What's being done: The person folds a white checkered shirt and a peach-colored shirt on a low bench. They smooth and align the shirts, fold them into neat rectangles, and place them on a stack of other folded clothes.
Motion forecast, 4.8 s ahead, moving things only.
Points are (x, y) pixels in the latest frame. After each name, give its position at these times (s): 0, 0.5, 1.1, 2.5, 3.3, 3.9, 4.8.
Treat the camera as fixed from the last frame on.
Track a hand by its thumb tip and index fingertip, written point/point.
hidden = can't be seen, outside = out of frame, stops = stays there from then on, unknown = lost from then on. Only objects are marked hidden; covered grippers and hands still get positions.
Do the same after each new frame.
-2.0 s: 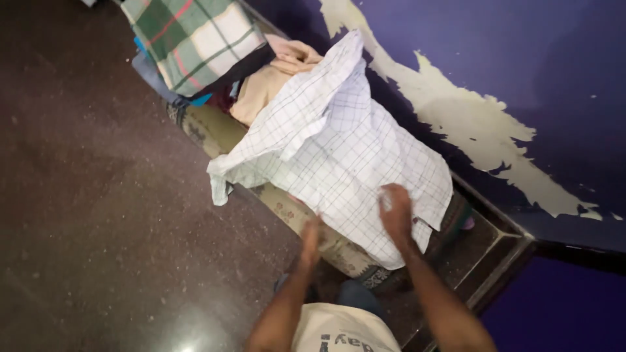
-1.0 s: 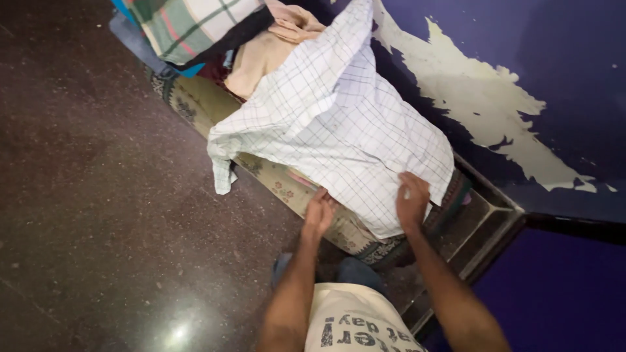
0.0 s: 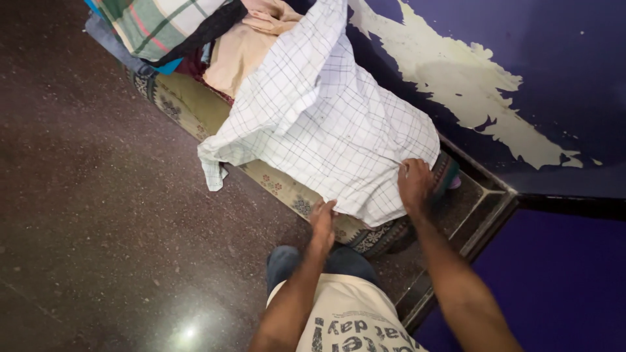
white checkered shirt: (328, 119) (332, 117) (324, 112) (325, 113) (327, 115) (326, 119) (315, 116)
left hand: (335, 201)/(332, 197) (296, 163)/(299, 158) (278, 162)/(284, 161) (316, 180)/(316, 178) (320, 183)/(325, 182) (353, 213)/(350, 211) (269, 72)/(276, 45)
right hand: (401, 166)/(405, 164) (328, 175)/(324, 158) (329, 120)/(333, 104) (342, 166)/(343, 144) (404, 166)/(408, 157) (376, 183)/(378, 166) (358, 169)/(369, 147)

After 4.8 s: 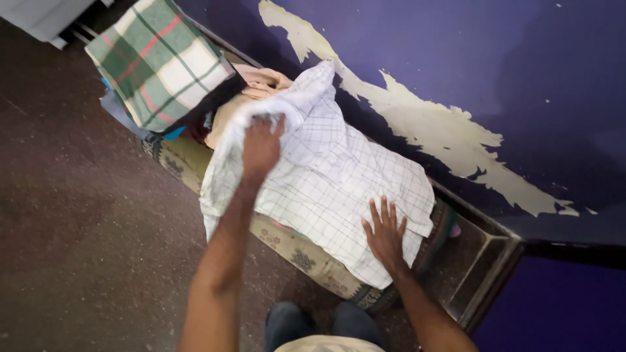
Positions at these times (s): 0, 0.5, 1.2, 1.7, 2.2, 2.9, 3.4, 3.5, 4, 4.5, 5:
white checkered shirt: (318, 176) (313, 166) (313, 165) (301, 163) (302, 161) (308, 167) (298, 186) (296, 190) (299, 196) (301, 204) (316, 191)
left hand: (274, 138)/(280, 114) (264, 134)/(259, 122) (315, 169)/(305, 141) (344, 203)/(342, 157) (340, 196)/(346, 143) (314, 100)/(312, 98) (259, 139)/(261, 126) (243, 162)/(243, 146) (258, 216)/(246, 202) (272, 205)/(268, 200) (290, 198)/(290, 195)
right hand: (362, 222)/(372, 200) (335, 200)/(345, 178) (362, 208)/(380, 190) (396, 152)/(395, 144) (413, 147)/(418, 143) (394, 214)/(395, 208) (378, 249)/(382, 245) (372, 261)/(374, 257) (356, 280)/(361, 266) (377, 215)/(388, 207) (398, 219)/(410, 205)

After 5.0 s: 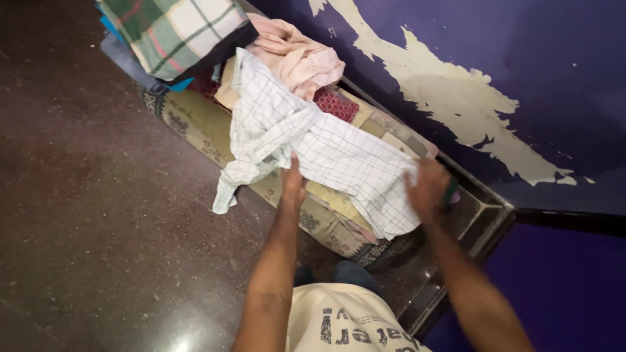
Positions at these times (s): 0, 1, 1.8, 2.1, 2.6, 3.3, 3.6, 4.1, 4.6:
white checkered shirt: (323, 147) (318, 145) (308, 143) (313, 144) (314, 143) (310, 151) (312, 125) (329, 122) (324, 125)
left hand: (295, 154)/(294, 152) (298, 134)/(286, 117) (197, 195)/(199, 193) (242, 113)/(235, 112) (229, 115)/(219, 102) (239, 107)/(234, 101) (237, 74)/(236, 62) (272, 124)/(265, 124) (249, 114)/(229, 101)
right hand: (404, 174)/(416, 161) (338, 189)/(339, 167) (328, 186)/(333, 136) (322, 174)/(334, 137) (323, 160)/(335, 133) (334, 130)/(341, 129) (350, 112)/(359, 108) (299, 144)/(300, 118) (296, 144)/(300, 118)

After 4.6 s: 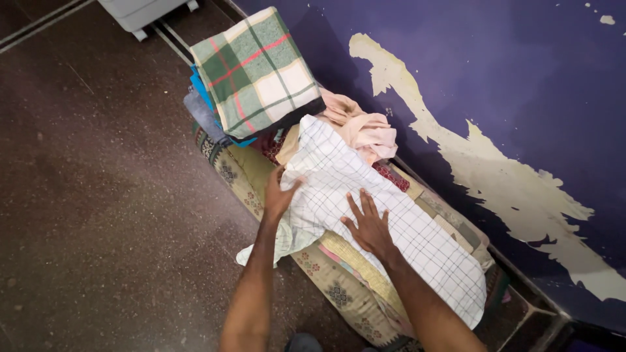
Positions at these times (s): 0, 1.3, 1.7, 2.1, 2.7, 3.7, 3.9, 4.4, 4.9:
white checkered shirt: (372, 205) (362, 214) (353, 216) (353, 222) (356, 218) (360, 222) (369, 222) (369, 240) (360, 228)
left hand: (302, 180)/(284, 165) (369, 229)/(372, 194) (384, 235)/(376, 205) (391, 343)/(412, 319) (366, 288)/(358, 285) (281, 258)/(266, 245) (271, 258)/(266, 256) (341, 262)/(327, 250) (312, 198)/(317, 192)
right hand: (341, 218)/(349, 193) (383, 253)/(400, 236) (429, 291)/(451, 283) (435, 306)/(452, 293) (405, 340)/(407, 329) (373, 305)/(377, 269) (373, 301)/(381, 266) (332, 303)/(329, 277) (397, 248)/(384, 244)

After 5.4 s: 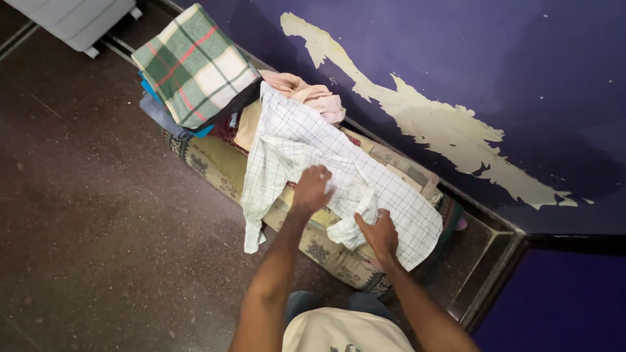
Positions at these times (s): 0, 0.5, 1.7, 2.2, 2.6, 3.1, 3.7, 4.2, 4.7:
white checkered shirt: (335, 171) (333, 177) (322, 169) (328, 174) (342, 169) (353, 166) (358, 166) (350, 171) (328, 165)
left hand: (333, 188)/(331, 177) (325, 183)/(318, 163) (365, 224)/(364, 207) (326, 178)/(311, 153) (264, 185)/(248, 176) (263, 201)/(258, 199) (369, 182)/(353, 167) (385, 207)/(373, 198) (353, 202)/(351, 183)
right hand: (356, 217)/(382, 210) (402, 207)/(399, 209) (413, 223)/(422, 213) (367, 225)/(381, 203) (341, 214)/(346, 192) (333, 208)/(343, 183) (364, 204)/(359, 193) (397, 190)/(383, 195) (403, 223)/(403, 214)

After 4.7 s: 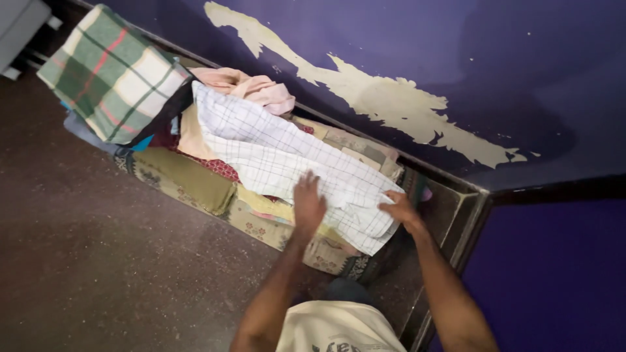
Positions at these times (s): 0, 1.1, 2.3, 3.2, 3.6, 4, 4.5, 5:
white checkered shirt: (291, 161) (302, 168) (331, 178) (336, 182) (325, 183) (328, 186) (337, 194) (359, 209)
left hand: (323, 195)/(316, 176) (234, 149)/(227, 137) (283, 186)/(274, 162) (291, 125)/(292, 119) (312, 167)/(302, 148) (277, 185)/(257, 175) (289, 197)/(281, 189) (380, 267)/(383, 248)
right hand: (378, 206)/(377, 197) (316, 210)/(325, 185) (349, 165)/(363, 157) (322, 168)/(326, 149) (327, 170)/(327, 151) (326, 175)/(332, 155) (328, 189)/(333, 176) (417, 197)/(384, 195)

